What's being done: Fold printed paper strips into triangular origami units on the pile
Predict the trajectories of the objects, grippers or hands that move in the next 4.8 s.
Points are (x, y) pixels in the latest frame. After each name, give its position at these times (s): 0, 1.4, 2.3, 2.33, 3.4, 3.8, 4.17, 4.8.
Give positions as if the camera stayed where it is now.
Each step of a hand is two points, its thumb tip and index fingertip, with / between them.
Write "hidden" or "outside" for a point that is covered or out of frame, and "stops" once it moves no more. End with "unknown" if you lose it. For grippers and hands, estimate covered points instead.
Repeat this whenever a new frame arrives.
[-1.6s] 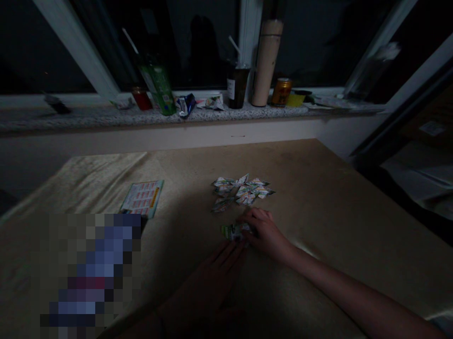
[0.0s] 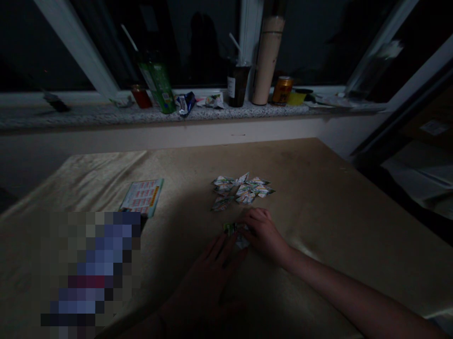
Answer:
left hand: (243, 308)/(248, 251) (242, 301)/(247, 252) (240, 298)/(247, 253) (240, 298)/(248, 253) (241, 301)/(249, 253) (240, 300)/(248, 252) (240, 300)/(247, 252) (238, 272)/(235, 237)
right hand: (240, 230)/(234, 224) (251, 269)/(237, 240) (249, 264)/(236, 240) (249, 265)/(236, 239) (262, 255)/(250, 233) (263, 254)/(251, 231) (263, 255)/(254, 230) (261, 247)/(252, 230)

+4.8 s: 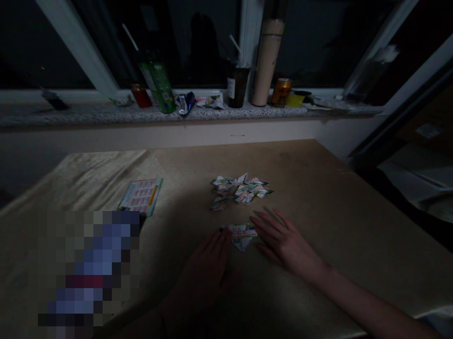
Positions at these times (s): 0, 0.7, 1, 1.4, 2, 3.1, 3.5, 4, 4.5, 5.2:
folded printed paper: (241, 235) (241, 236) (240, 234) (240, 232) (237, 224) (238, 230) (238, 231) (239, 231) (241, 226) (242, 227)
left hand: (237, 271)/(234, 237) (233, 245)/(235, 235) (237, 250)/(239, 232) (236, 235)/(238, 232) (234, 229)/(232, 232) (238, 230)/(239, 232) (238, 231)/(236, 239) (238, 230)/(238, 235) (231, 226)/(233, 237) (228, 225)/(237, 240)
right hand: (259, 246)/(251, 230) (249, 246)/(244, 236) (250, 239)/(243, 235) (249, 239)/(244, 237) (244, 226)/(254, 240) (251, 222)/(251, 240) (248, 232)/(256, 247) (247, 234)/(261, 245) (251, 227)/(260, 243) (250, 228)/(263, 242)

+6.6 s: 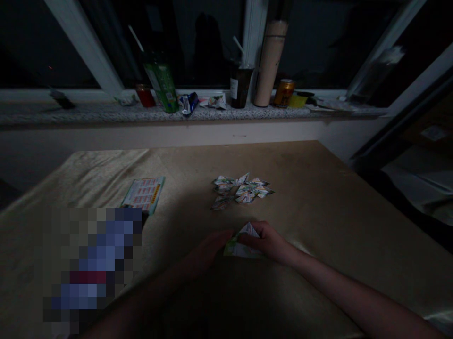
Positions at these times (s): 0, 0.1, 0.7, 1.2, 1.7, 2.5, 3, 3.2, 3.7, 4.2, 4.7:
folded printed paper: (243, 242) (244, 242) (247, 246) (246, 245) (244, 232) (241, 230) (239, 229) (239, 228) (238, 226) stops
left hand: (225, 243)/(235, 236) (226, 242)/(236, 236) (236, 244)/(235, 255) (235, 244)/(238, 253) (230, 235)/(237, 238) (228, 229)/(232, 234) (227, 229)/(235, 223) (224, 226)/(234, 225) (224, 230)/(235, 229) (229, 232)/(236, 225) (228, 227)/(230, 212)
right hand: (239, 239)/(244, 245) (239, 238)/(244, 245) (238, 245)/(244, 250) (241, 240)/(249, 249) (253, 219)/(255, 237) (252, 227)/(259, 229) (253, 232)/(253, 231) (251, 248)/(248, 230) (253, 233)/(251, 235) (251, 226)/(252, 231) (250, 227)/(251, 216)

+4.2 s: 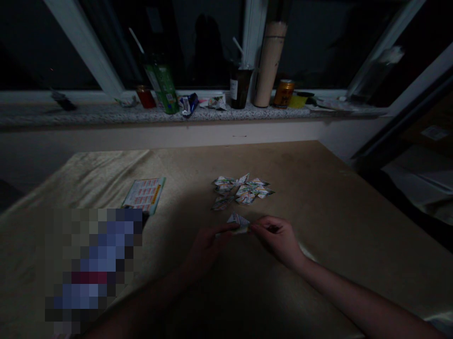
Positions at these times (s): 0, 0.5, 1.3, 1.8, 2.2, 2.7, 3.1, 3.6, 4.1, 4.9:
left hand: (230, 233)/(236, 225) (228, 228)/(230, 212) (239, 239)/(239, 249) (240, 237)/(240, 248) (238, 234)/(236, 247) (233, 230)/(234, 245) (230, 226)/(234, 242) (226, 223)/(232, 241) (226, 223)/(234, 242) (243, 239)/(242, 240)
right hand: (251, 227)/(252, 232) (251, 227)/(252, 217) (243, 241)/(245, 248) (244, 240)/(241, 246) (242, 236)/(242, 244) (246, 230)/(254, 243) (249, 226)/(255, 243) (254, 220)/(254, 237) (254, 220)/(259, 232) (253, 244)/(246, 243)

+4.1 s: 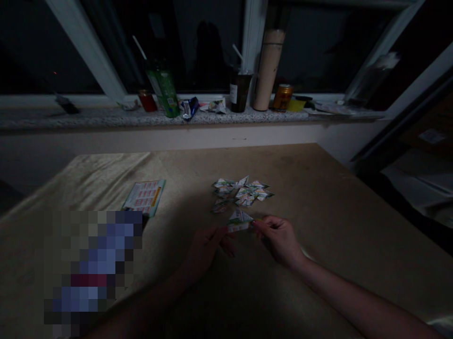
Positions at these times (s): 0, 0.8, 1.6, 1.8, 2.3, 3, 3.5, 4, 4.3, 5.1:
folded printed paper: (239, 221) (232, 231) (228, 233) (229, 233) (226, 236) (226, 237) (229, 238) (232, 246) (231, 240) (229, 244)
left hand: (226, 225)/(233, 244) (242, 242)/(242, 242) (242, 243)/(243, 254) (242, 242)/(244, 254) (243, 249)/(241, 257) (242, 252)/(237, 259) (234, 234)/(235, 249) (242, 242)/(238, 246) (240, 237)/(237, 254) (241, 242)/(239, 251)
right hand: (254, 222)/(259, 234) (252, 247)/(245, 245) (245, 243)/(248, 255) (244, 241)/(251, 255) (243, 245)/(246, 260) (244, 252)/(254, 260) (242, 248)/(252, 254) (245, 234)/(250, 238) (244, 239)/(256, 244) (245, 232)/(252, 258)

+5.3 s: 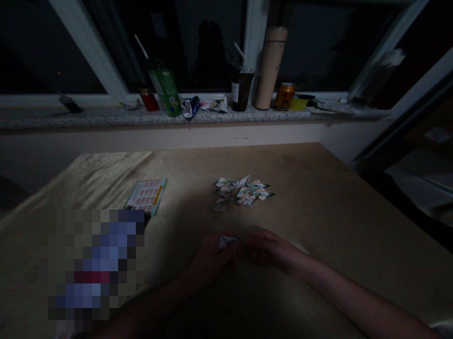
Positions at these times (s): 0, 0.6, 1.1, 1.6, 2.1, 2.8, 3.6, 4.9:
folded printed paper: (227, 242) (232, 245) (231, 245) (234, 242) (237, 247) (235, 238) (246, 234) (234, 234)
left hand: (243, 243)/(241, 246) (242, 241)/(241, 252) (241, 243)/(241, 254) (243, 251)/(240, 233) (240, 257)/(241, 228) (237, 246)/(235, 220) (244, 248)/(240, 224) (231, 231)/(239, 233)
right hand: (246, 239)/(253, 256) (250, 232)/(253, 261) (243, 246)/(248, 260) (244, 246)/(254, 258) (244, 255)/(259, 264) (247, 242)/(259, 258) (249, 237)/(263, 242) (249, 242)/(235, 232)

